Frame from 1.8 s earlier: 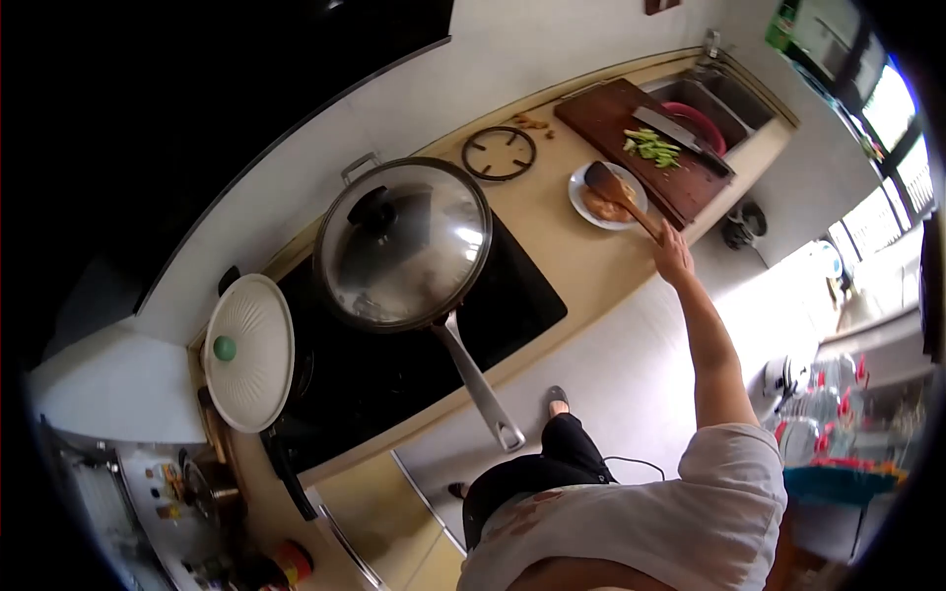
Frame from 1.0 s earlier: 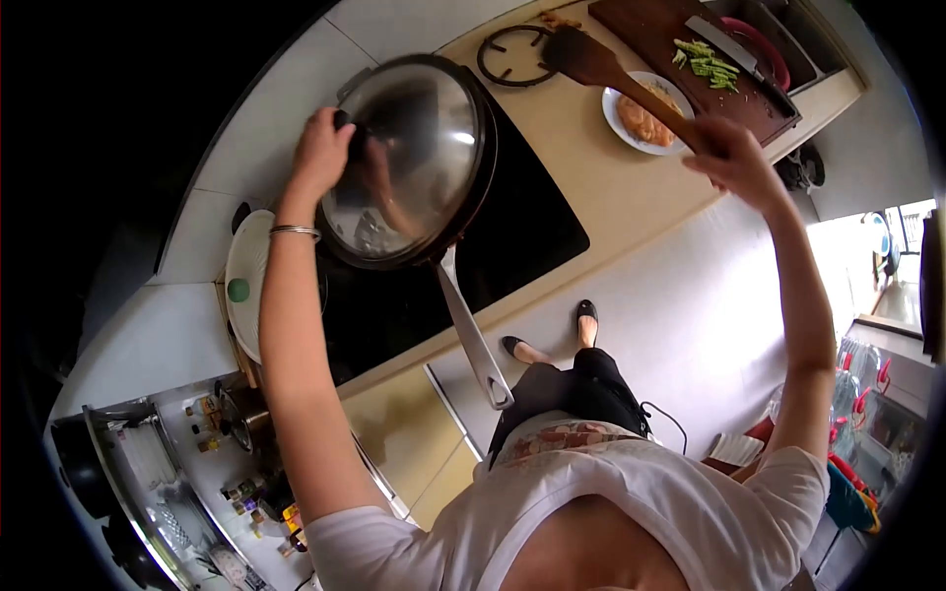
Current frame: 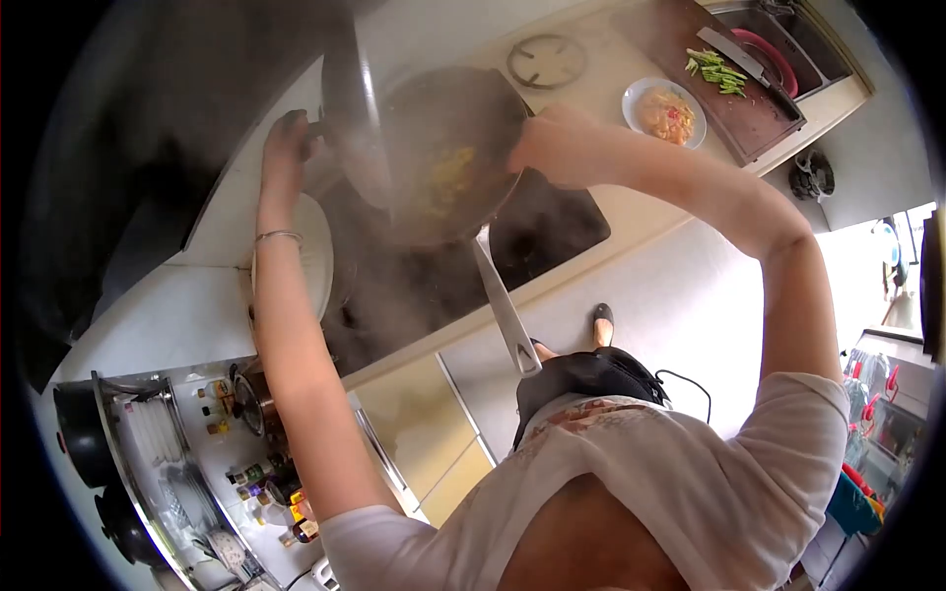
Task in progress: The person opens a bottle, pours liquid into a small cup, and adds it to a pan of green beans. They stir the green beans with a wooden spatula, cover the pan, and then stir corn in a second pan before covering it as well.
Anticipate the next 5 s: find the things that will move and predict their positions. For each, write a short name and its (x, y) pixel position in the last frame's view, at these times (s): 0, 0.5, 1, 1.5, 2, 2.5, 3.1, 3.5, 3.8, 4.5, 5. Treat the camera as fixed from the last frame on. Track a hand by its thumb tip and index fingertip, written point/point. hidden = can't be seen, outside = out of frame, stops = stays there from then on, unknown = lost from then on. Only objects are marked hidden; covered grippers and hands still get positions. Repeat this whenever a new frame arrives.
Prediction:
wooden spatula: (491, 157) (433, 148) (453, 146) (510, 133) (426, 142) (443, 137) (465, 130) (498, 96) (490, 97) (588, 108) (611, 110)
steel lid with black knob: (355, 126) (367, 117) (381, 109) (372, 120) (359, 127) (370, 123) (390, 121) (404, 124) (404, 125) (429, 146) (441, 151)
left hand: (303, 119)/(306, 114) (306, 111)/(313, 110) (321, 106)/(327, 107) (313, 114)/(319, 109) (299, 126)/(306, 122) (311, 119)/(315, 114) (330, 110)/(331, 105) (342, 106)/(342, 104) (343, 107)/(339, 104) (383, 113)/(366, 104) (415, 115)/(402, 102)
right hand: (539, 166)/(523, 167) (471, 146)/(457, 148) (486, 149)/(478, 146) (549, 128)/(530, 134) (457, 146)/(441, 144) (476, 156)/(465, 153) (511, 124)/(501, 121) (531, 113)/(527, 111) (531, 117)/(528, 116) (640, 143)/(623, 130) (677, 170)/(658, 149)

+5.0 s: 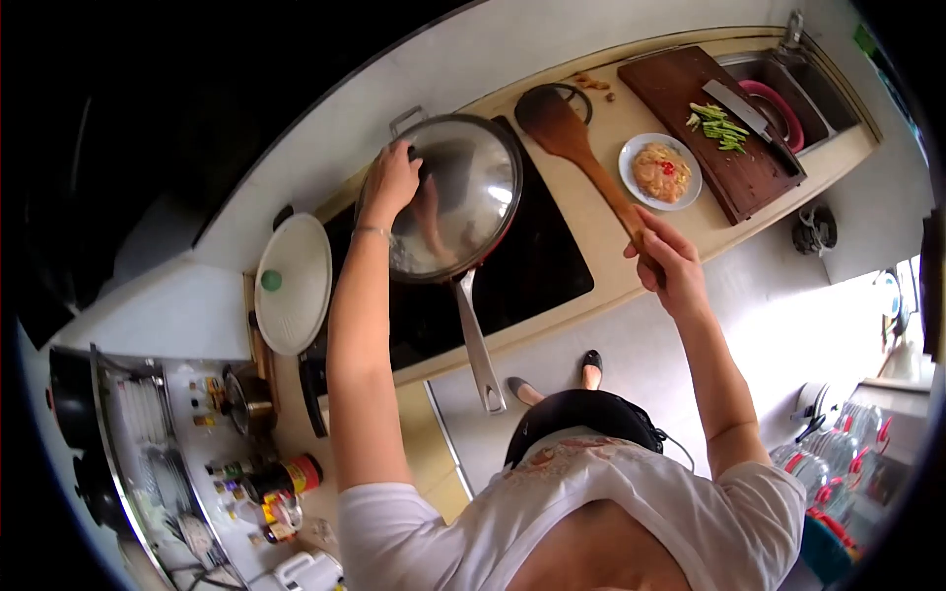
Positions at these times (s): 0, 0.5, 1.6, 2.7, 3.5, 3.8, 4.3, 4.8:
wooden spatula: (594, 171) (546, 166) (344, 276) (288, 277) (282, 315) (285, 277) (286, 265) (272, 269)
white lid with green knob: (293, 284) (293, 284) (274, 286) (201, 332) stops
left hand: (418, 159)/(407, 145) (289, 242)/(283, 228) (256, 281)/(246, 269) (194, 340)/(198, 328) stops
right hand: (651, 233)/(637, 210) (621, 237)/(600, 207) (385, 363)/(392, 324) (300, 276)/(299, 270) (303, 329)/(295, 315) (295, 274)/(301, 273) (300, 259)/(296, 254) (289, 254)/(284, 252)

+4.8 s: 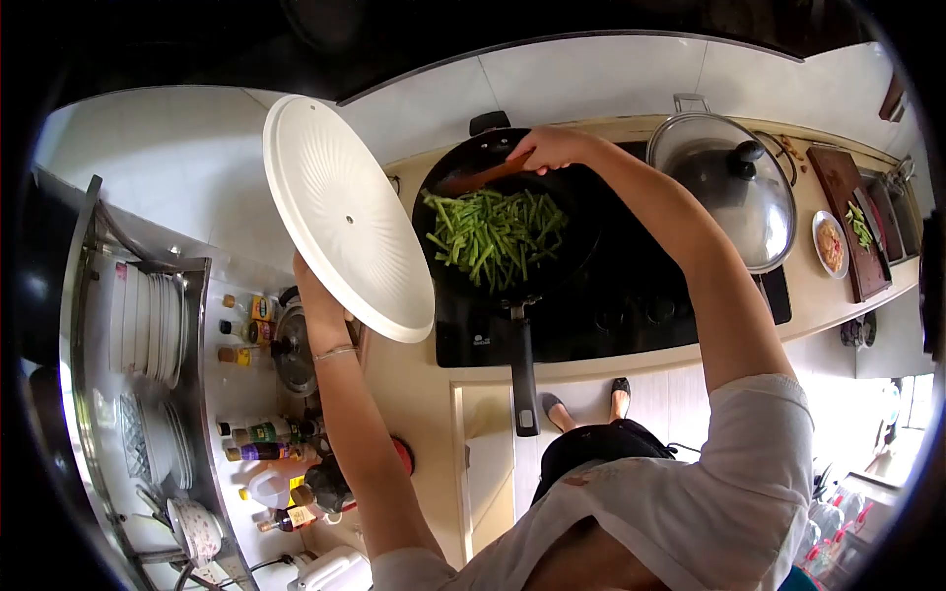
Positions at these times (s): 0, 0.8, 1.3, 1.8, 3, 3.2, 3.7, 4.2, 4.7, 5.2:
wooden spatula: (488, 174) (525, 254) (514, 232) (521, 217) (574, 166) (586, 172) (697, 211) (733, 229) (755, 234) (796, 268)
white lid with green knob: (349, 219) (379, 197) (378, 195) (394, 186) (465, 169) (477, 174) (500, 201) (511, 211) stops
left hand: (318, 232)/(328, 216) (356, 217)/(349, 193) (356, 211)/(347, 189) (369, 198)/(358, 177) (426, 167)/(414, 145) (439, 167)/(425, 144) (487, 182)/(480, 155) (502, 195)/(500, 166) (587, 237)/(566, 218) (624, 321)/(613, 311)
right hand: (537, 166)/(517, 161) (569, 262)/(559, 260) (567, 226)/(536, 230) (581, 212)/(534, 218) (611, 193)/(597, 171) (624, 197)/(610, 172) (739, 265)/(721, 249) (774, 300)/(758, 281) (792, 307)/(777, 286) (821, 341)/(808, 317)

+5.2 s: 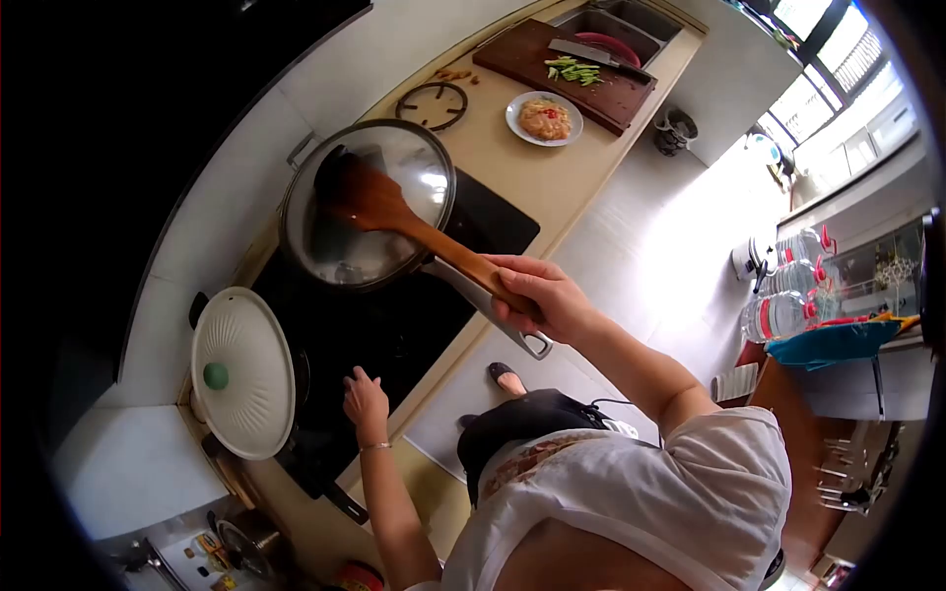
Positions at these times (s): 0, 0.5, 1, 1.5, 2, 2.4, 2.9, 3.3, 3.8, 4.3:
wooden spatula: (421, 233) (534, 184) (614, 74) (587, 79) (592, 85) (592, 85) (592, 85) hidden hidden hidden
steel lid with black knob: (368, 204) (368, 204) (368, 204) (368, 204) (368, 204) (368, 204) (368, 204) (363, 200) (356, 195) (340, 201)
large dark sauce bottle with red and yellow label: (355, 578) (355, 578) (355, 578) (355, 578) (355, 578) (355, 578) (355, 578) (355, 578) (355, 578) outside
left hand: (375, 378)/(361, 378) (379, 390)/(361, 369) (396, 389)/(383, 380) (463, 415)/(439, 417) (481, 499)/(465, 510) outside outside outside outside outside
right hand: (507, 272)/(480, 259) (590, 271)/(577, 242) (635, 115)/(637, 106) (615, 104)/(616, 89) (589, 77)/(583, 72) (535, 170)/(527, 165) (447, 216)/(440, 209) (341, 172)/(307, 162) (335, 161)/(317, 155) (310, 166)/(298, 151)

